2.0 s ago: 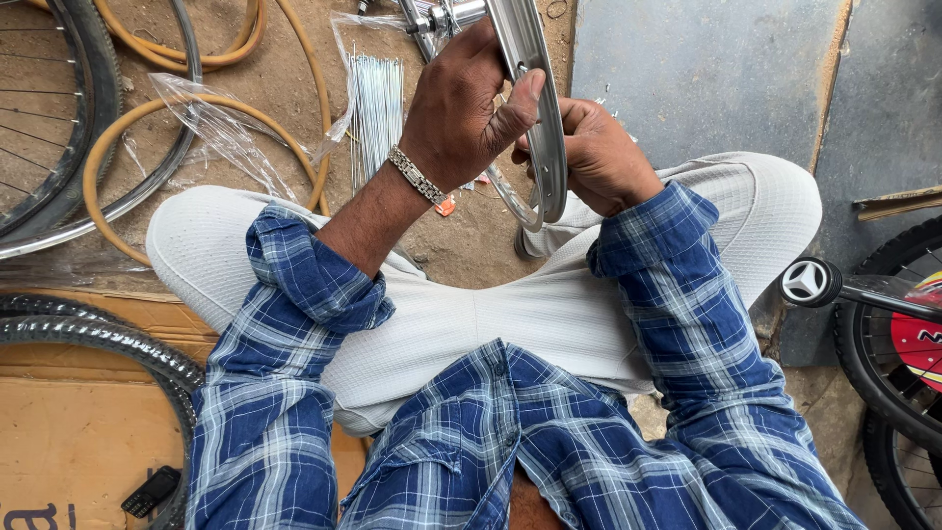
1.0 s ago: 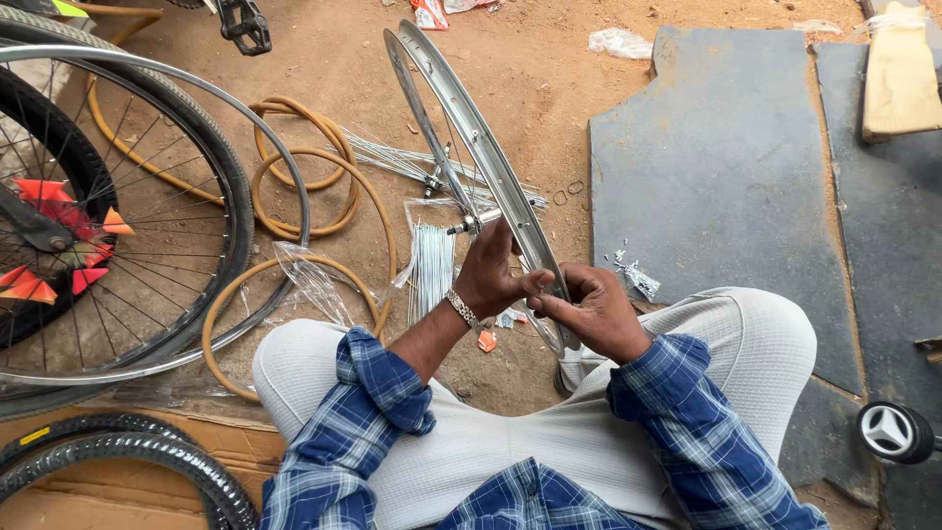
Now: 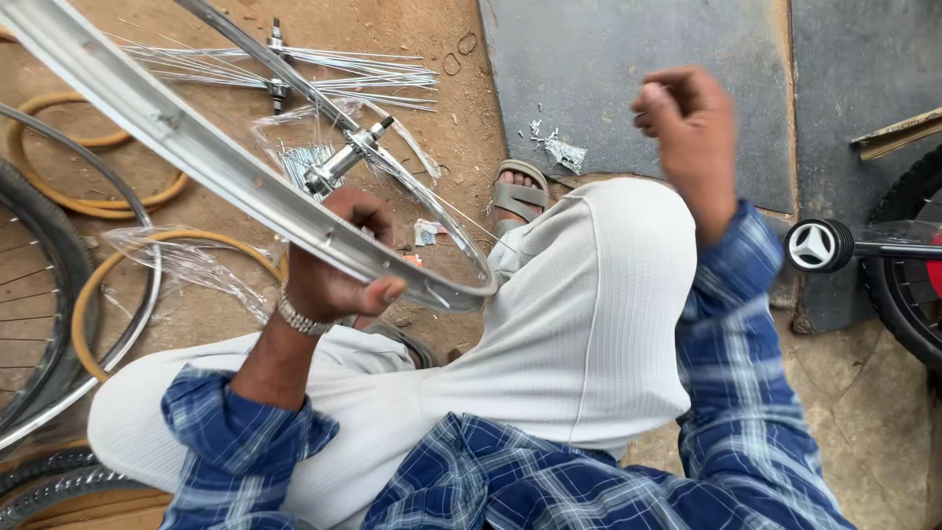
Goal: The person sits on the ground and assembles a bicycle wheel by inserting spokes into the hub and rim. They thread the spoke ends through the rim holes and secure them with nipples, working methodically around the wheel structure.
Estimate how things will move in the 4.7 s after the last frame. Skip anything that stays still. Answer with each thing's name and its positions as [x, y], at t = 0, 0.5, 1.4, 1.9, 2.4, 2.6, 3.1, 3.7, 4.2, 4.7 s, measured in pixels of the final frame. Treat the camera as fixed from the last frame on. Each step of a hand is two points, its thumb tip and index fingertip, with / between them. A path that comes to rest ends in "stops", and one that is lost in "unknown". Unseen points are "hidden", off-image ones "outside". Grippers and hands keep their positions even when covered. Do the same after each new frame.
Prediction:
silver bicycle rim with hub and spokes: [265, 162] [286, 134] [264, 137] [258, 134] [253, 118] [269, 136] [257, 153] [265, 155] [252, 146] [260, 144]
small silver spoke nipple: hidden hidden hidden hidden [697, 59] [657, 106] [332, 258] [344, 241] hidden hidden
left hand: [407, 281]/[384, 222] [419, 304]/[402, 251] [373, 280]/[390, 251] [399, 289]/[385, 242] [409, 251]/[378, 199] [414, 247]/[383, 226] [425, 261]/[387, 222] [424, 262]/[403, 204] [426, 261]/[405, 205] [432, 260]/[410, 202]
right hand: [649, 93]/[647, 88] [550, 140]/[546, 130] [554, 132]/[560, 128] [575, 105]/[577, 105] [704, 58]/[699, 42] [661, 121]/[648, 107] [345, 256]/[327, 254] [354, 238]/[338, 235] [337, 240]/[363, 237] [344, 246]/[379, 249]

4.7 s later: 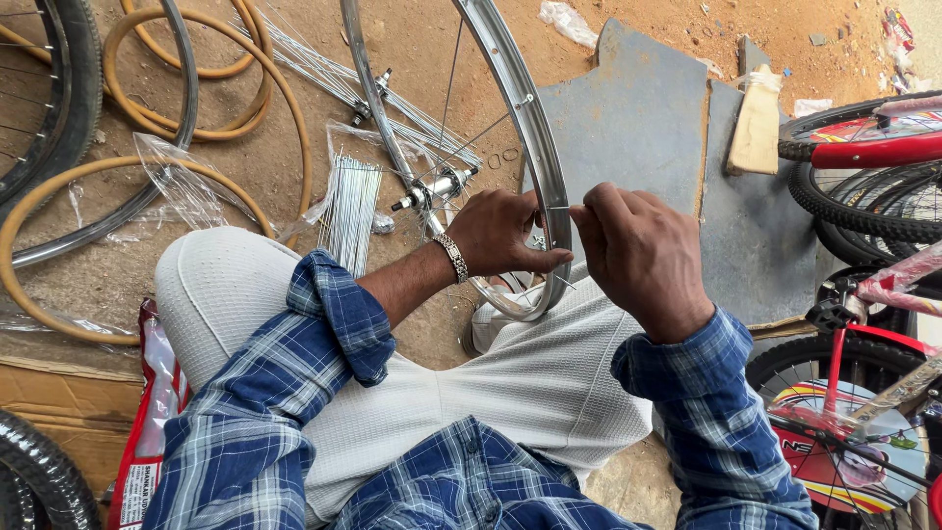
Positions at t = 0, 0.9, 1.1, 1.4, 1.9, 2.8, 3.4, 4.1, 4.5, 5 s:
silver bicycle rim with hub and spokes: [459, 140] [466, 148] [467, 151] [466, 155] [469, 158] [477, 174] [481, 194] stops
left hand: [570, 262]/[538, 227] [571, 266]/[528, 233] [572, 266]/[533, 232] [574, 266]/[538, 231] [576, 270]/[538, 233] [569, 265]/[525, 240] [562, 261]/[508, 240] stops
right hand: [571, 209]/[598, 219] [558, 227]/[601, 217] [565, 231]/[597, 211] [557, 234]/[600, 210] [563, 223]/[602, 222] [596, 329]/[598, 323] [591, 298]/[593, 288] [578, 295]/[586, 289] stops

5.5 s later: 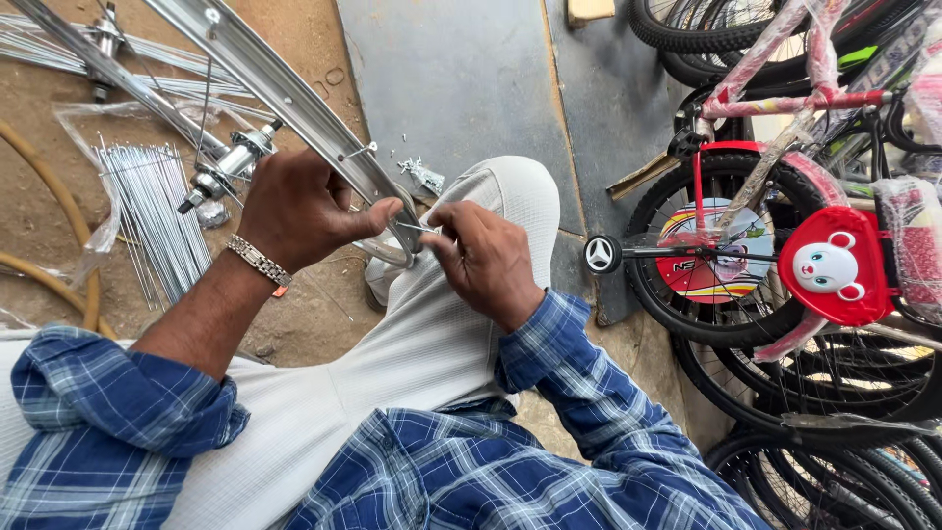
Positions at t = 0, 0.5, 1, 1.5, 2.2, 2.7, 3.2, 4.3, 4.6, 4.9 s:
silver bicycle rim with hub and spokes: [250, 96] [258, 86] [264, 81] [280, 126] [278, 145] [252, 126] [217, 101] [164, 37] [164, 21] [181, 36]
small silver spoke nipple: [369, 147] [362, 146] [367, 143] [387, 152] [399, 151] [396, 150] [387, 151] [346, 131] [326, 114] hidden
left hand: [399, 207]/[347, 212] [392, 203]/[357, 197] [396, 203]/[355, 196] [405, 208]/[352, 204] [411, 212]/[349, 203] [410, 215]/[346, 203] [408, 216]/[348, 205] [382, 193]/[344, 195] [374, 187]/[320, 202] [373, 184]/[314, 197]
right hand: [424, 232]/[442, 228] [422, 242]/[446, 219] [416, 235]/[442, 238] [410, 254]/[443, 226] [407, 254]/[442, 230] [415, 245]/[449, 239] [416, 239]/[440, 236] [538, 363]/[540, 361] [488, 415]/[487, 399] [477, 420]/[471, 421]

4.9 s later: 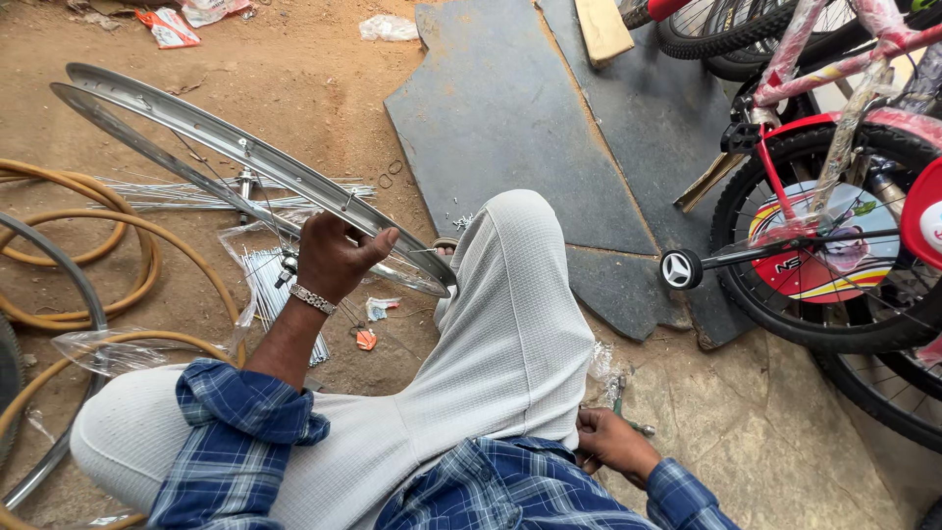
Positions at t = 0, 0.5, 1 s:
right hand: [567, 434]/[564, 436] [553, 436]/[540, 425] [606, 432]/[596, 426]

